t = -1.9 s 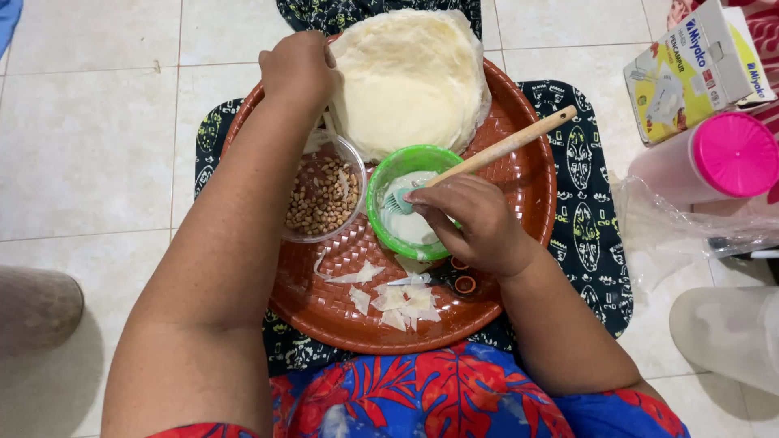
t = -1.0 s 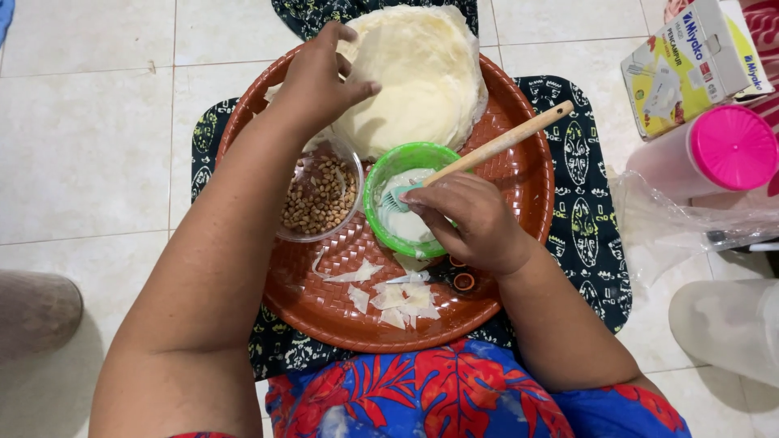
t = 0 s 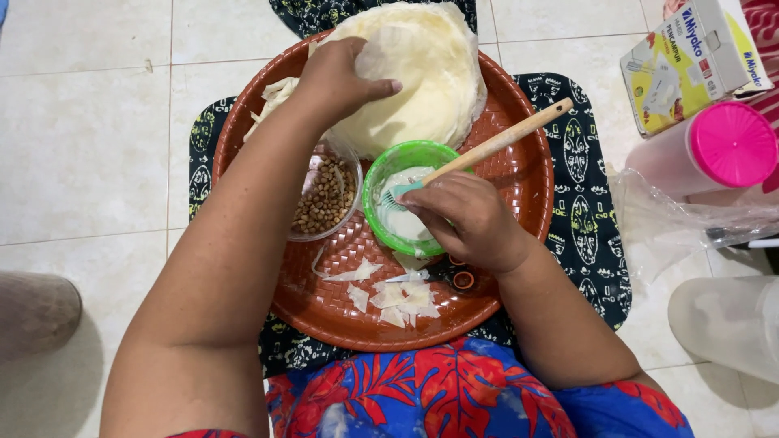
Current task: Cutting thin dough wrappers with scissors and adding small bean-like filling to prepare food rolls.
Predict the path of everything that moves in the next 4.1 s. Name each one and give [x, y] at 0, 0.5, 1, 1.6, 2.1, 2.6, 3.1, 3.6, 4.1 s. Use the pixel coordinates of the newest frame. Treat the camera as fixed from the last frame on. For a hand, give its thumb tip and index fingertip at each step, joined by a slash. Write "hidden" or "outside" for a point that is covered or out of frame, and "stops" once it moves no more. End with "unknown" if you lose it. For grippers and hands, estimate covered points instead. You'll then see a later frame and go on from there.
thin round dough wrapper: [407, 78] [410, 97] [400, 108] [326, 93] [359, 188] [380, 241] [390, 302] [387, 300] [386, 307]
left hand: [393, 91]/[363, 47] [391, 112]/[398, 73] [373, 111]/[386, 84] [299, 78]/[305, 51] [312, 190]/[310, 158] [335, 261]/[340, 240] [317, 273]/[342, 259] [333, 290]/[344, 260] [328, 292]/[337, 268]
right hand: [417, 215]/[405, 201] [481, 59]/[465, 3] [395, 44]/[403, 60] [417, 50]/[405, 40] [442, 173]/[444, 125] [469, 238]/[457, 201] [486, 228]/[472, 214] [468, 234]/[453, 214] [480, 238]/[469, 226]

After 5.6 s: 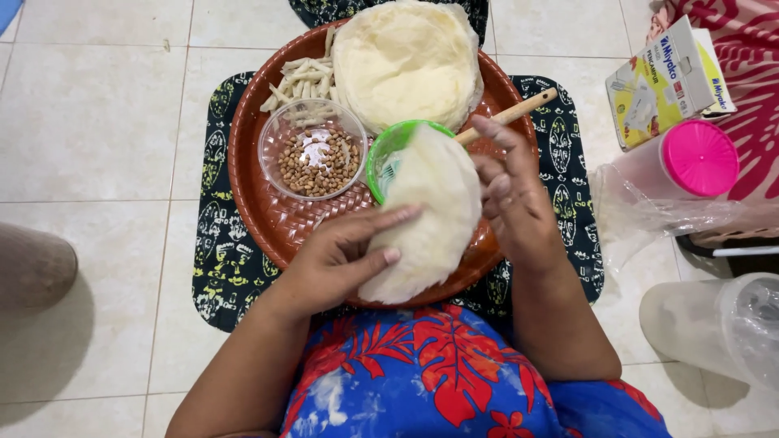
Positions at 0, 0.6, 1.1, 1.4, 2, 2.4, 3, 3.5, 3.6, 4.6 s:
thin round dough wrapper: [426, 213] [414, 197] [409, 202] [406, 208] [406, 194] [417, 194] [421, 200] [417, 189] [417, 199] [395, 188]
left hand: [395, 259]/[412, 213] [386, 211]/[384, 171] [371, 193]/[374, 169] [351, 172]/[366, 169] [395, 200]/[396, 183] [416, 234]/[404, 174] [398, 219]/[394, 184] [390, 203]/[391, 184] [387, 204]/[393, 192] [375, 205]/[385, 197]
right hand: [508, 177]/[486, 123] [443, 210]/[442, 165] [446, 214]/[445, 186] [447, 219]/[444, 187] [448, 200]/[474, 119] [445, 205]/[445, 175] [435, 211]/[446, 168] [437, 204]/[440, 179] [439, 200]/[439, 183] [431, 232]/[459, 211]

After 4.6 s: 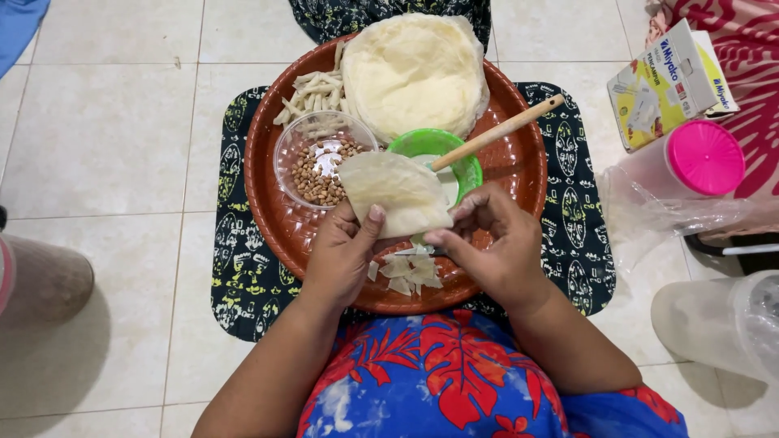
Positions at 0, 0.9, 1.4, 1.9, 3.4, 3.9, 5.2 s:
thin round dough wrapper: [396, 195] [390, 200] [387, 205] [386, 217] [347, 205] [326, 198] [360, 227]
small black and orange scissors: [426, 251] [426, 251] [426, 251] [426, 251] [435, 250] [449, 262] [430, 266]
left hand: [377, 212]/[386, 204] [369, 219]/[380, 205] [371, 222]/[380, 207] [381, 226]/[395, 211] [378, 225]/[355, 188] [360, 214]/[332, 187] [399, 249]/[376, 209]
right hand: [433, 238]/[460, 216] [423, 225]/[440, 192] [423, 220]/[434, 193] [427, 225]/[444, 212] [462, 255]/[451, 238] [478, 276]/[462, 255] [432, 316]/[420, 271]

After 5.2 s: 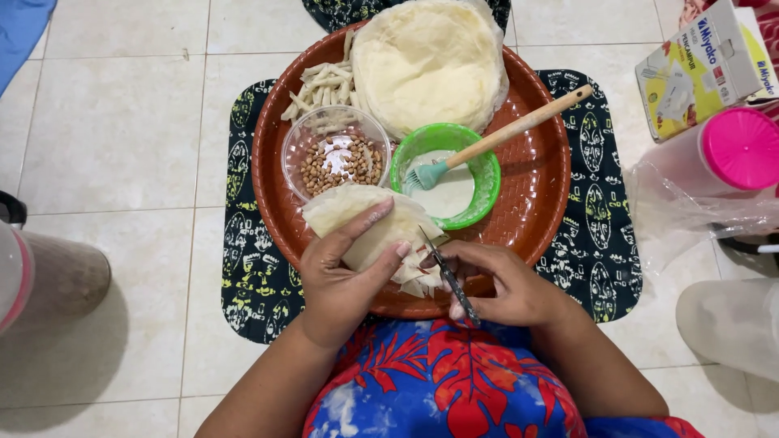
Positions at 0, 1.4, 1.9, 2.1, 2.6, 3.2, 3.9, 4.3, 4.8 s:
thin round dough wrapper: [371, 227] [373, 253] [376, 260] [379, 265] [369, 258] [390, 217] [468, 176] [446, 186] [441, 198]
small black and orange scissors: [444, 268] [436, 280] [433, 281] [434, 282] [497, 236] [543, 177] [609, 166] [631, 207] [525, 196]
green bowl of white paste: [444, 176] [444, 176] [444, 176] [444, 176] [444, 176] [445, 177] [508, 156] stops
teal pastry brush with wooden handle: [500, 136] [500, 136] [500, 136] [500, 136] [500, 136] [500, 136] [568, 118] stops
left hand: [412, 250]/[388, 210] [416, 278]/[392, 234] [404, 283]/[385, 235] [406, 290]/[386, 240] [393, 290]/[374, 229] [396, 227]/[386, 179] [478, 179]/[476, 142] [450, 222]/[448, 146] [444, 242]/[458, 197]
right hand: [447, 318]/[434, 271] [436, 320]/[433, 286] [443, 318]/[425, 280] [444, 318]/[435, 293] [494, 251]/[478, 221] [526, 179]/[527, 166] [584, 179]/[595, 152] [593, 222]/[608, 189] [480, 229]/[503, 186]

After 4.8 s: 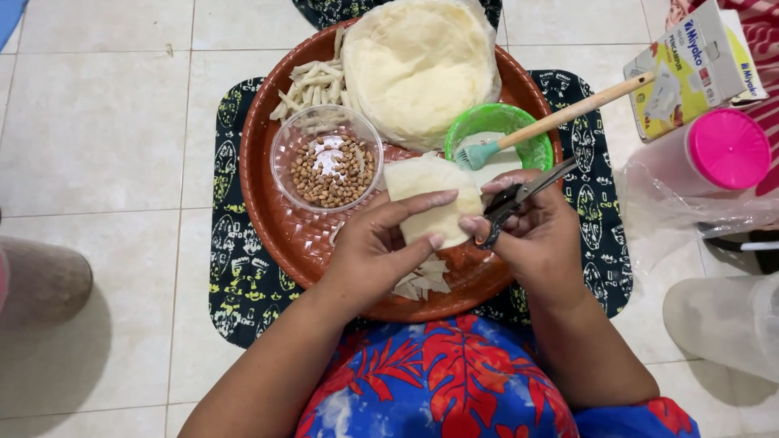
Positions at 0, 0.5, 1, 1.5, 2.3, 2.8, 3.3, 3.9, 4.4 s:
thin round dough wrapper: [432, 201] [385, 173] [396, 184] [403, 188] [402, 190] [398, 186] [397, 187] [402, 192] [411, 199]
small black and orange scissors: [516, 198] [465, 266] [440, 272] [440, 265] [441, 267] [441, 261] stops
left hand: [434, 245]/[448, 200] [382, 226]/[376, 145] [395, 241]/[392, 163] [402, 241]/[398, 166] [401, 248]/[399, 166] [400, 244]/[397, 164] [402, 231]/[395, 163] [408, 239]/[403, 168] [416, 250]/[413, 178]
right hand: [471, 231]/[494, 188] [462, 306]/[442, 264] [442, 315]/[417, 275] [441, 307]/[421, 266] [442, 309]/[423, 271] [445, 307]/[431, 275] stops

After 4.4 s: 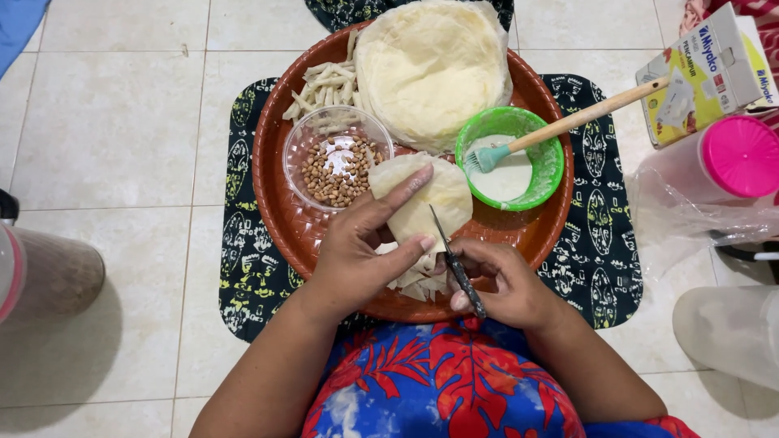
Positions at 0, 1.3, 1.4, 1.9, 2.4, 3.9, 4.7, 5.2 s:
thin round dough wrapper: [422, 200] [427, 213] [427, 214] [429, 218] [435, 225] [428, 197] stops
small black and orange scissors: [452, 259] [455, 260] [453, 259] [453, 256] [456, 255] [439, 239] [477, 227] [520, 196]
left hand: [426, 251]/[425, 179] [422, 216]/[417, 192] [422, 217]/[418, 196] [424, 221]/[423, 204] [432, 231]/[432, 219] [408, 206]/[427, 193] [406, 206]/[426, 187] [430, 223]/[371, 147]
right hand: [454, 307]/[443, 272] [448, 303]/[445, 275] [446, 302]/[443, 273] [449, 300]/[444, 272] [447, 297]/[442, 266] [448, 241]/[448, 214] [445, 230]/[461, 213] [480, 209]/[498, 192]

